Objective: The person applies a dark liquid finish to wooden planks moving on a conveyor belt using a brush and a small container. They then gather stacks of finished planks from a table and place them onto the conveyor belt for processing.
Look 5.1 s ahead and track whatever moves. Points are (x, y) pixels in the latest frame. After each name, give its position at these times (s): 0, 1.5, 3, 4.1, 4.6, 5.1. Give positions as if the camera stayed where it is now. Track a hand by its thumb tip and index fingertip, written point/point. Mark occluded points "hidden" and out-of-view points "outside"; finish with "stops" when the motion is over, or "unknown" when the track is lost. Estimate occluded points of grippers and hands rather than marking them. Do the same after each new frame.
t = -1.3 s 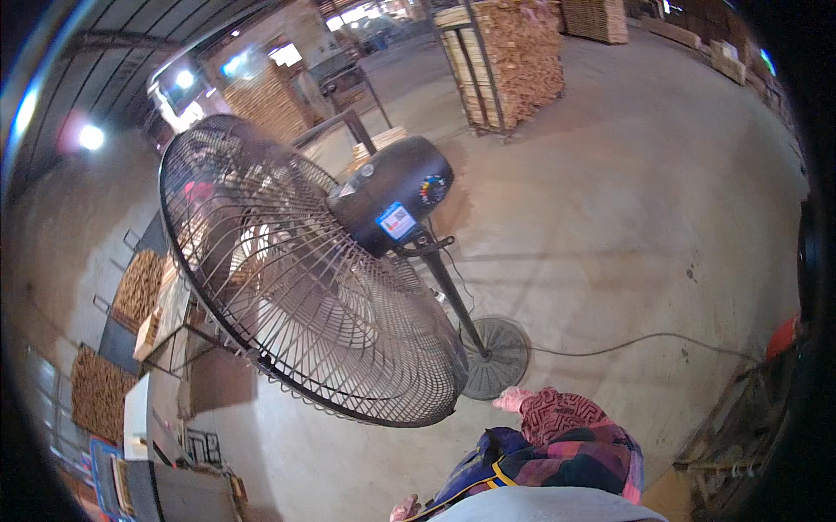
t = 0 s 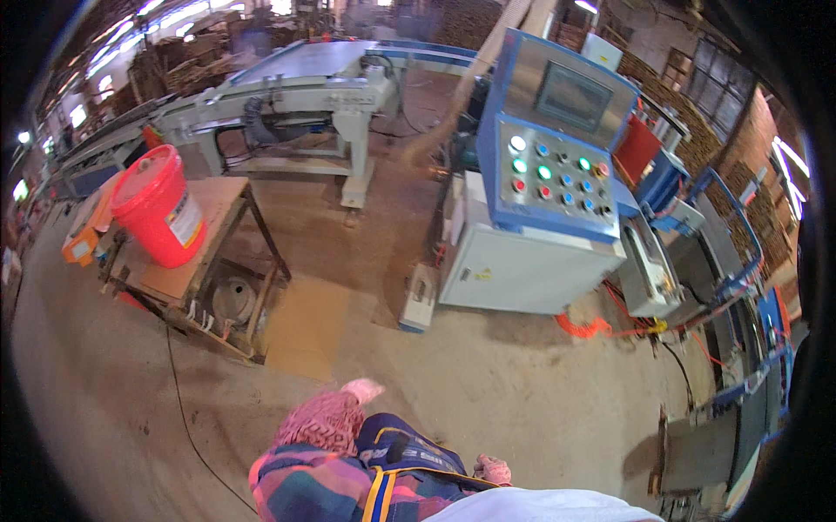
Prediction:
small dusty cylindrical container: hidden hidden (151, 175) (151, 175) (150, 184) (192, 125)
left hand: (384, 392)/(376, 389) (320, 427)/(321, 425) (256, 193)/(241, 188) (162, 173)/(142, 184) (151, 181)/(132, 189) (200, 128)/(178, 121)
right hand: (477, 462)/(477, 464) (412, 394)/(412, 391) (363, 246)/(364, 246) (293, 163)/(293, 165) (215, 153)/(217, 158) (191, 122)/(193, 124)

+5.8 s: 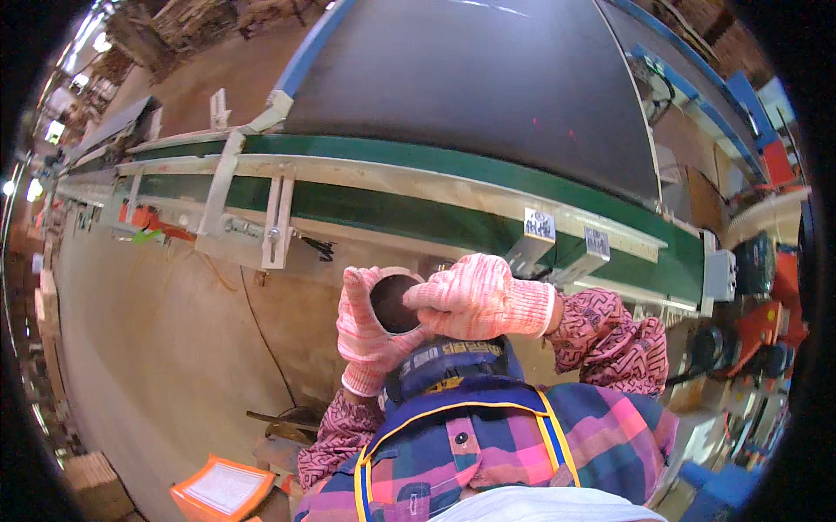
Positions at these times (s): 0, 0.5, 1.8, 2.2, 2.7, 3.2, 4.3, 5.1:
small dusty cylindrical container: (396, 301) (364, 269) (319, 289) (340, 293) (410, 311) (391, 302) (531, 326) (545, 324)
paint brush: hidden (400, 272) (466, 163) (425, 161) (459, 146) (518, 175) (624, 221) (615, 218)
left hand: (433, 322)/(348, 270) (390, 298)/(338, 230) (351, 311)/(261, 259) (374, 318)/(265, 273) (447, 332)/(321, 309) (424, 329)/(310, 279) (560, 352)/(453, 316) (577, 352)/(477, 297)
right hand: (427, 318)/(426, 308) (461, 278)/(445, 267) (501, 165)/(495, 163) (453, 162)/(449, 160) (479, 147)/(471, 142) (551, 173)/(546, 171) (647, 226)/(640, 221) (640, 223)/(633, 217)

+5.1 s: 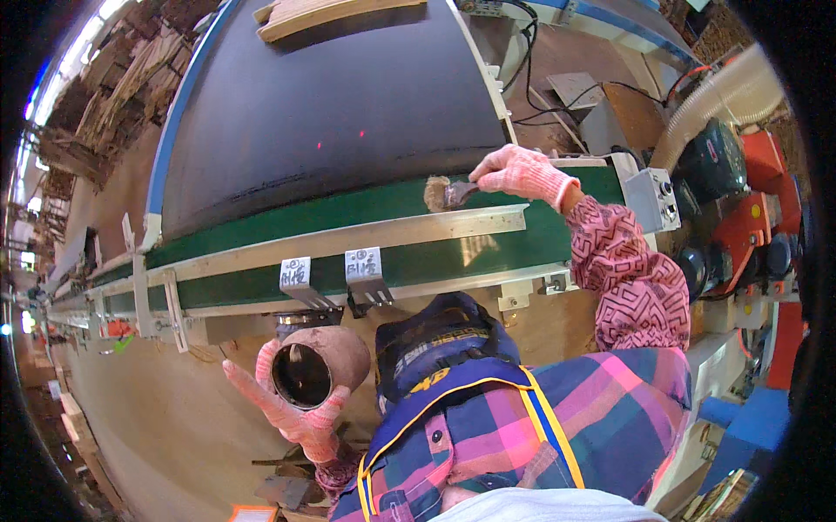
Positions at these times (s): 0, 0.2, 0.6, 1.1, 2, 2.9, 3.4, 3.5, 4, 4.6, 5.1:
small dusty cylindrical container: (320, 365) (323, 369) (336, 373) (355, 373) (404, 356) (429, 380) (491, 369) (503, 365) (486, 382) (475, 380) (478, 378)
paint brush: (453, 193) (532, 178) (458, 186) (483, 189) (556, 179) (595, 174) (578, 178) (545, 188) (532, 197) (570, 182) (575, 173)
left hand: (354, 391)/(228, 360) (356, 397)/(229, 366) (362, 395)/(237, 373) (379, 395)/(253, 371) (429, 382)/(302, 351) (460, 407)/(345, 368) (520, 390)/(408, 368) (531, 386)/(422, 359) (513, 397)/(407, 383) (505, 398)/(390, 375) (506, 397)/(395, 373)
right hand: (487, 185)/(484, 178) (558, 172)/(554, 168) (489, 178)/(481, 172) (514, 180)/(509, 176) (580, 171)/(574, 164) (610, 166)/(610, 163) (597, 170)/(593, 164) (570, 180)/(563, 176) (558, 186)/(550, 182) (592, 175)/(586, 166) (599, 166)/(592, 162)

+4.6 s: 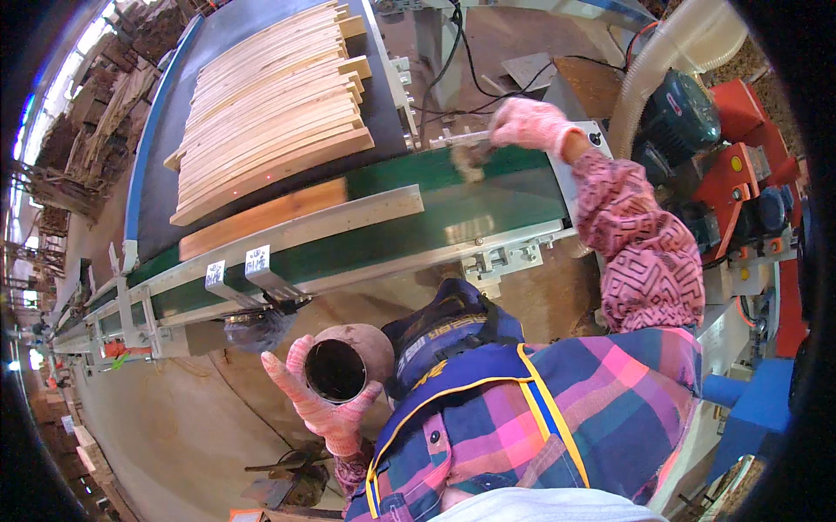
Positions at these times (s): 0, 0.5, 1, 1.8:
paint brush: (477, 155) (486, 145) (497, 143) (442, 156)
left hand: (387, 384)/(265, 353) (392, 383)/(267, 351) (399, 388)/(271, 363) (407, 387)/(275, 363)
right hand: (498, 143)/(495, 135) (512, 132)/(505, 130) (521, 125)/(513, 126) (464, 143)/(460, 139)

